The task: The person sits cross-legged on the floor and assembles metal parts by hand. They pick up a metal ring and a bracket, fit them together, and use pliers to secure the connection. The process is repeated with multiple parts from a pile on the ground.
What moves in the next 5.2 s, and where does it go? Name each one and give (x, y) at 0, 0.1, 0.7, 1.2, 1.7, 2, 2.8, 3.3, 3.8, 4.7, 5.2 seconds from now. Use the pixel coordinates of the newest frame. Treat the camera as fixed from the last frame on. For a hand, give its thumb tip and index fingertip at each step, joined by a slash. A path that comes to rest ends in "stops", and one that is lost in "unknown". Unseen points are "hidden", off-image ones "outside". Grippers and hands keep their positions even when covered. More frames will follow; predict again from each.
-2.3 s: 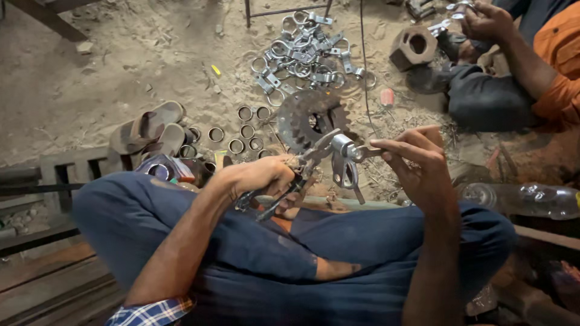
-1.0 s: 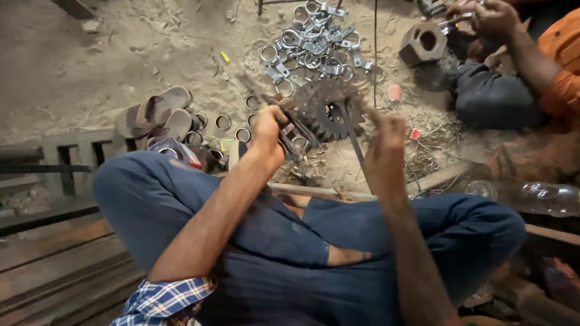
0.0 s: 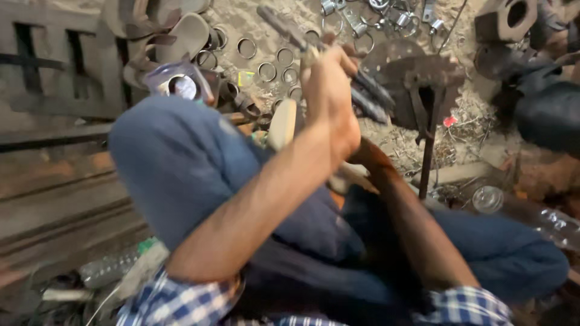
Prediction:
dark-handled pliers: (324, 63) (320, 65) (348, 104) (327, 122) (326, 123) (330, 120) (511, 208) (474, 208) (472, 200) (385, 150) (384, 149)
silver ring with bracket: hidden hidden hidden hidden hidden hidden (565, 219) (509, 217) (520, 215) (434, 129) (433, 135)
left hand: (347, 62)/(341, 58) (349, 67)/(348, 63) (376, 106)/(369, 106) (353, 140)/(348, 126) (351, 139)/(345, 120) (357, 127)/(348, 118) (549, 245)/(533, 181) (511, 240)/(517, 185) (508, 233)/(504, 177) (421, 145)/(428, 132) (416, 137)/(431, 130)
right hand: (340, 141)/(334, 133) (323, 146)/(317, 137) (319, 141)/(313, 128) (346, 142)/(335, 123) (363, 135)/(351, 118) (362, 134)/(356, 124) outside/(566, 205) (513, 239)/(498, 223) (513, 236)/(525, 224) (483, 217)/(521, 192) (485, 220)/(505, 200)

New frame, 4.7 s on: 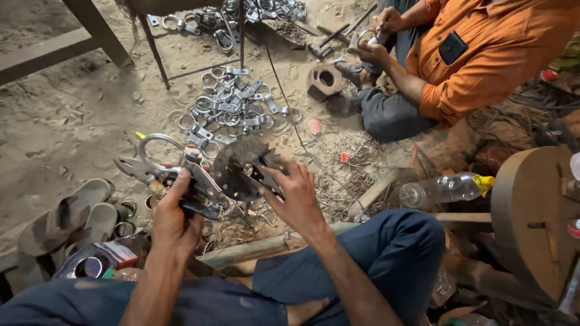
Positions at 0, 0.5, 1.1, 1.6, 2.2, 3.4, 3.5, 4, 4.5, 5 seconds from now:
dark-handled pliers: (163, 187) (164, 187) (169, 188) (193, 190) (172, 182) (176, 184) (175, 183) (178, 186) (178, 188) (205, 184)
silver ring with bracket: (186, 163) (191, 166) (197, 162) (217, 166) (202, 164) (201, 165) (203, 164) (207, 169) (208, 169) (242, 175)
left hand: (183, 174)/(187, 166) (178, 172)/(189, 164) (193, 179)/(196, 171) (211, 177)/(208, 169) (188, 184)/(195, 180) (194, 183)/(196, 179) (194, 184)/(198, 179) (198, 185)/(200, 184) (202, 183)/(202, 179) (243, 191)/(234, 169)
right hand: (262, 192)/(264, 167) (266, 193)/(264, 176) (268, 193)/(267, 175) (286, 171)/(283, 165) (283, 168)/(282, 162) (397, 175)/(458, 165) (400, 180)/(465, 172) (381, 182)/(434, 169) (386, 191)/(374, 171) (258, 206)/(261, 169)

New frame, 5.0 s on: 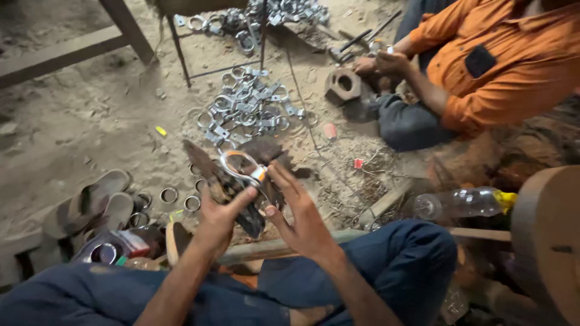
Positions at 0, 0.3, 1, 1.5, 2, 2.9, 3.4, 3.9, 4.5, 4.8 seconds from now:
dark-handled pliers: (217, 181) (255, 190) (256, 214) (243, 192) (244, 194) (201, 182) (214, 182) (243, 199) (265, 200) (264, 206)
small open-ended wrench: hidden hidden hidden hidden hidden (272, 176) (277, 178) (302, 174) (334, 170) (318, 173)
silver ring with bracket: (254, 175) (277, 192) (261, 189) (268, 195) (266, 199) (218, 171) (236, 177) (260, 188) (311, 174) (294, 178)
left hand: (254, 190)/(247, 168) (278, 205)/(268, 184) (251, 186)/(266, 189) (264, 195)/(245, 176) (264, 201)/(250, 180) (204, 170)/(225, 173) (220, 172)/(239, 179) (255, 188)/(250, 174) (265, 220)/(275, 183) (265, 223)/(276, 184)
right hand: (266, 207)/(273, 170) (277, 203)/(269, 187) (262, 207)/(269, 188) (281, 203)/(282, 197) (276, 206)/(272, 202) (271, 203)/(263, 182) (279, 191)/(275, 176) (266, 187)/(269, 180) (326, 170)/(315, 172) (307, 175)/(302, 175)

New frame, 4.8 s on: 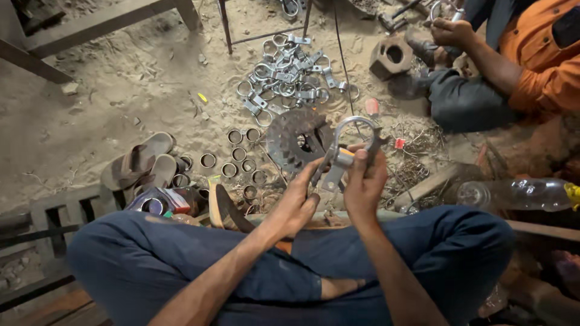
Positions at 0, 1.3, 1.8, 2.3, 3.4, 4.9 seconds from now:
dark-handled pliers: (313, 181) (313, 189) (313, 190) (314, 190) (308, 195) (305, 162)
small open-ended wrench: (373, 152) (385, 155) (401, 150) (347, 167) (357, 160) (335, 177)
silver ring with bracket: (346, 155) (370, 147) (374, 148) (336, 161) (330, 154) (327, 144)
left hand: (312, 198)/(327, 160) (311, 196)/(330, 165) (313, 198)/(329, 165) (310, 203)/(318, 168) (320, 200)/(327, 189) (306, 168)/(302, 158)
right hand: (361, 153)/(354, 153) (359, 151)/(369, 135) (383, 145)/(375, 137) (338, 161)/(334, 146) (361, 157)/(362, 139) (344, 173)/(329, 182)

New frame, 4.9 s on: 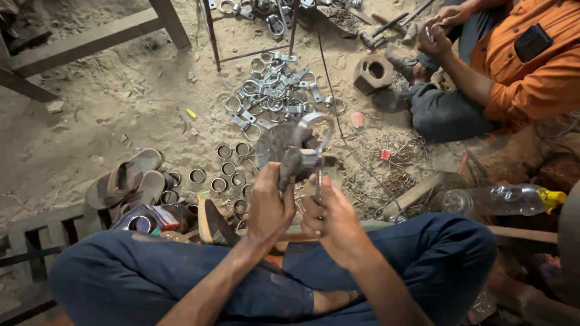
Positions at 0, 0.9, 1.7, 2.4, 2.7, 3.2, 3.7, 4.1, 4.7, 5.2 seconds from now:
dark-handled pliers: (288, 172) (291, 210) (289, 214) (287, 213) (284, 213) (282, 207) (291, 186) (313, 199) (301, 206) (304, 207)
small open-ended wrench: (319, 186) (349, 171) (354, 171) (346, 172) (344, 175) (338, 173) (354, 169) (354, 170) (360, 177) (344, 189)
silver ring with bracket: (309, 154) (319, 162) (321, 169) (314, 166) (313, 168) (310, 166) (316, 165) (322, 171) (330, 168) (324, 170)
left hand: (290, 179)/(286, 168) (307, 192)/(307, 205) (306, 198)/(303, 207) (304, 194)/(299, 204) (302, 196)/(299, 206) (302, 196)/(298, 202) (308, 191)/(312, 168) (322, 207)/(318, 188) (313, 198)/(322, 187) (313, 203)/(314, 182)
right hand: (327, 182)/(313, 191) (345, 178)/(345, 167) (352, 177)/(355, 164) (346, 179)/(347, 167) (343, 180)/(345, 169) (337, 180)/(340, 172) (342, 171)/(334, 163) (343, 171)/(335, 163) (334, 177)/(337, 164) (321, 185)/(324, 171)

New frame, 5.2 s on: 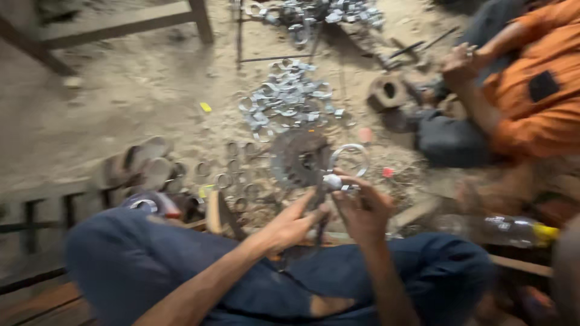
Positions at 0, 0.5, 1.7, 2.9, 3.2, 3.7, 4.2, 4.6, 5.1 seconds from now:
dark-handled pliers: (313, 213) (306, 209) (310, 207) (310, 203) (318, 208) (317, 210) (314, 187) stops
small open-ended wrench: (357, 199) (351, 197) (352, 184) (379, 177) (362, 178) (353, 182) (355, 181) hidden hidden
silver ring with bracket: (340, 178) (332, 175) (338, 177) (358, 172) (349, 172) (345, 170) (349, 160) (361, 171) (359, 171)
left hand: (324, 209)/(325, 190) (320, 214)/(317, 211) (319, 221)/(315, 184) (318, 209)/(317, 203) (323, 213)/(321, 205) (326, 213)/(327, 195) (305, 211)/(310, 186) (307, 200)/(313, 175) (304, 207)/(310, 176)
right hand: (334, 192)/(340, 179) (334, 190)/(339, 171) (341, 180)/(338, 169) (369, 171)/(358, 163) (352, 173)/(348, 162) (344, 176)/(345, 161) (346, 178)/(365, 155) (365, 178)/(349, 162) (362, 179)/(346, 167)

